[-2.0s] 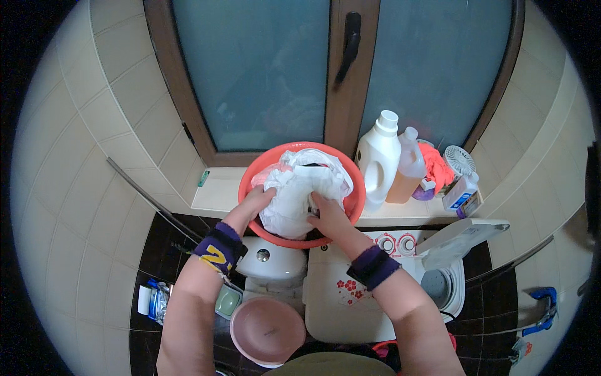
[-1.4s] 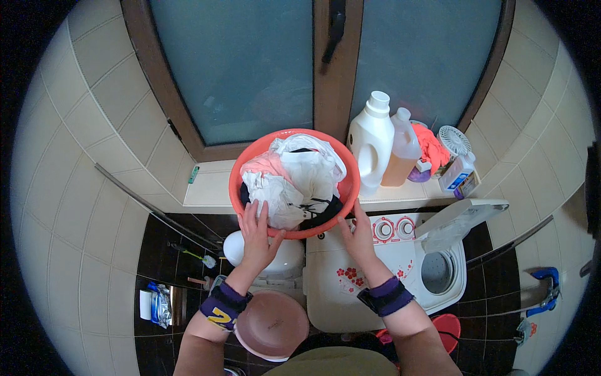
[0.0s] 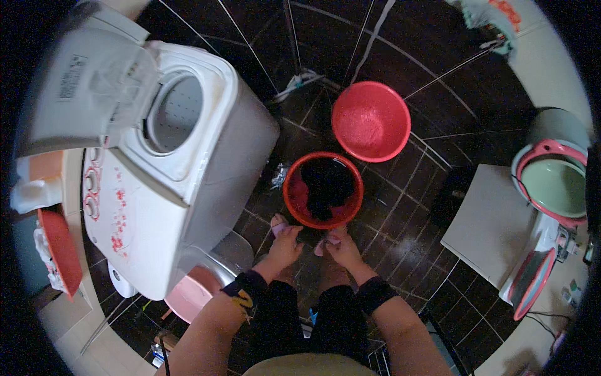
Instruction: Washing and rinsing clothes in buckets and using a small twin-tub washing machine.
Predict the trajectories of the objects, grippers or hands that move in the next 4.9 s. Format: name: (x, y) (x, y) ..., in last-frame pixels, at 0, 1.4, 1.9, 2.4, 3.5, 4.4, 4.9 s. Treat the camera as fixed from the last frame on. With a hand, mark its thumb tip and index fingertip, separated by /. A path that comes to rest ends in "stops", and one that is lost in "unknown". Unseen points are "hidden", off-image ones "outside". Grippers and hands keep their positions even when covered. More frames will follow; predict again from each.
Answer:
large black garment: (327, 186) (331, 192) (322, 190) (332, 188) (322, 187) (326, 184) (342, 236)
left hand: (300, 242)/(300, 224) (321, 196)/(310, 181) (302, 198)/(296, 196) (299, 187)/(300, 180) (307, 185)/(307, 175) (302, 198)/(304, 179) (286, 255)/(304, 232)
right hand: (328, 243)/(331, 229) (320, 214)/(323, 207) (341, 207)/(345, 207) (370, 229)/(382, 215) (335, 190)/(334, 176) (358, 195)/(354, 178) (393, 279)/(402, 261)

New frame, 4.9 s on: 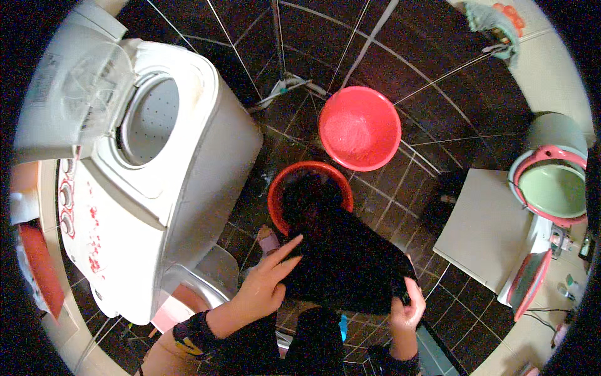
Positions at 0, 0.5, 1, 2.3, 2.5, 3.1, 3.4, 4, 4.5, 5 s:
large black garment: (343, 258) (368, 361) (313, 225) (313, 206) (305, 204) (260, 259) (189, 242) (154, 97) (85, 23) (184, 118)

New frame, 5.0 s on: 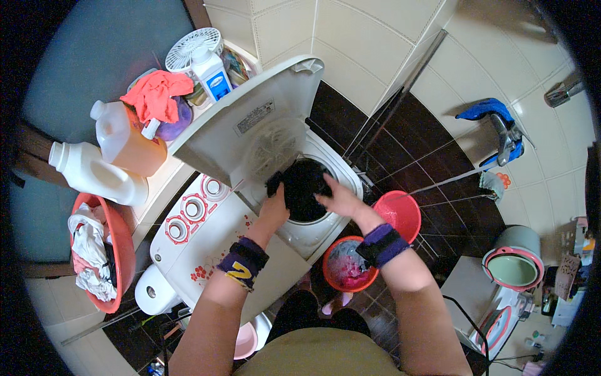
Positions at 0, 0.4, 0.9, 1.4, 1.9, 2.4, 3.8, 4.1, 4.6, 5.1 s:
bunch of small grey and black clothes: hidden (349, 253) (349, 253) (349, 253) (351, 260) (358, 269) (306, 168) (301, 195) stops
bright pink garment: (350, 273) (350, 273) (350, 273) (350, 273) (350, 273) (350, 273) (350, 273) (350, 273) (350, 273) (349, 259)
left hand: (291, 202)/(283, 176) (343, 247)/(344, 240) (330, 280)/(332, 273) (343, 259)/(350, 253) (333, 273)/(332, 266) (350, 286)/(347, 276) (298, 179)/(295, 161) (310, 227)/(308, 214) (340, 281)/(340, 277) (325, 267)/(317, 256)
right hand: (326, 191)/(327, 171) (365, 234)/(364, 227) (352, 282)/(354, 276) (347, 278)/(354, 262) (349, 275)/(360, 272) (361, 294)/(359, 291) (317, 180)/(315, 171) (338, 210)/(340, 198) (365, 283)/(365, 281) (349, 292)/(348, 292)

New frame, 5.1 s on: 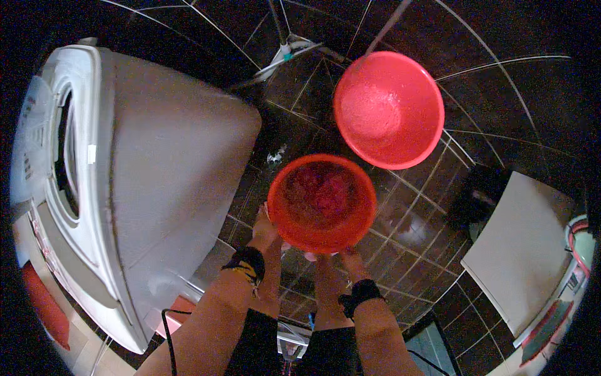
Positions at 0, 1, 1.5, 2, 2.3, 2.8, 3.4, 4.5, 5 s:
orange bucket with wire handle: (321, 204) (320, 252) outside (112, 370) (79, 359) hidden (72, 335) hidden hidden
bright pink garment: (325, 193) (330, 246) (309, 342) (178, 297) (134, 278) (92, 195) (100, 147) stops
left hand: (281, 218)/(265, 201) (261, 267)/(255, 257) (187, 374)/(189, 351) (110, 318)/(117, 296) (106, 306)/(113, 287) (82, 304)/(93, 298) (116, 273)/(127, 275) (90, 268)/(91, 270) (81, 255)/(89, 263)
right hand: (335, 246)/(337, 243) (369, 285)/(376, 272) outside unknown

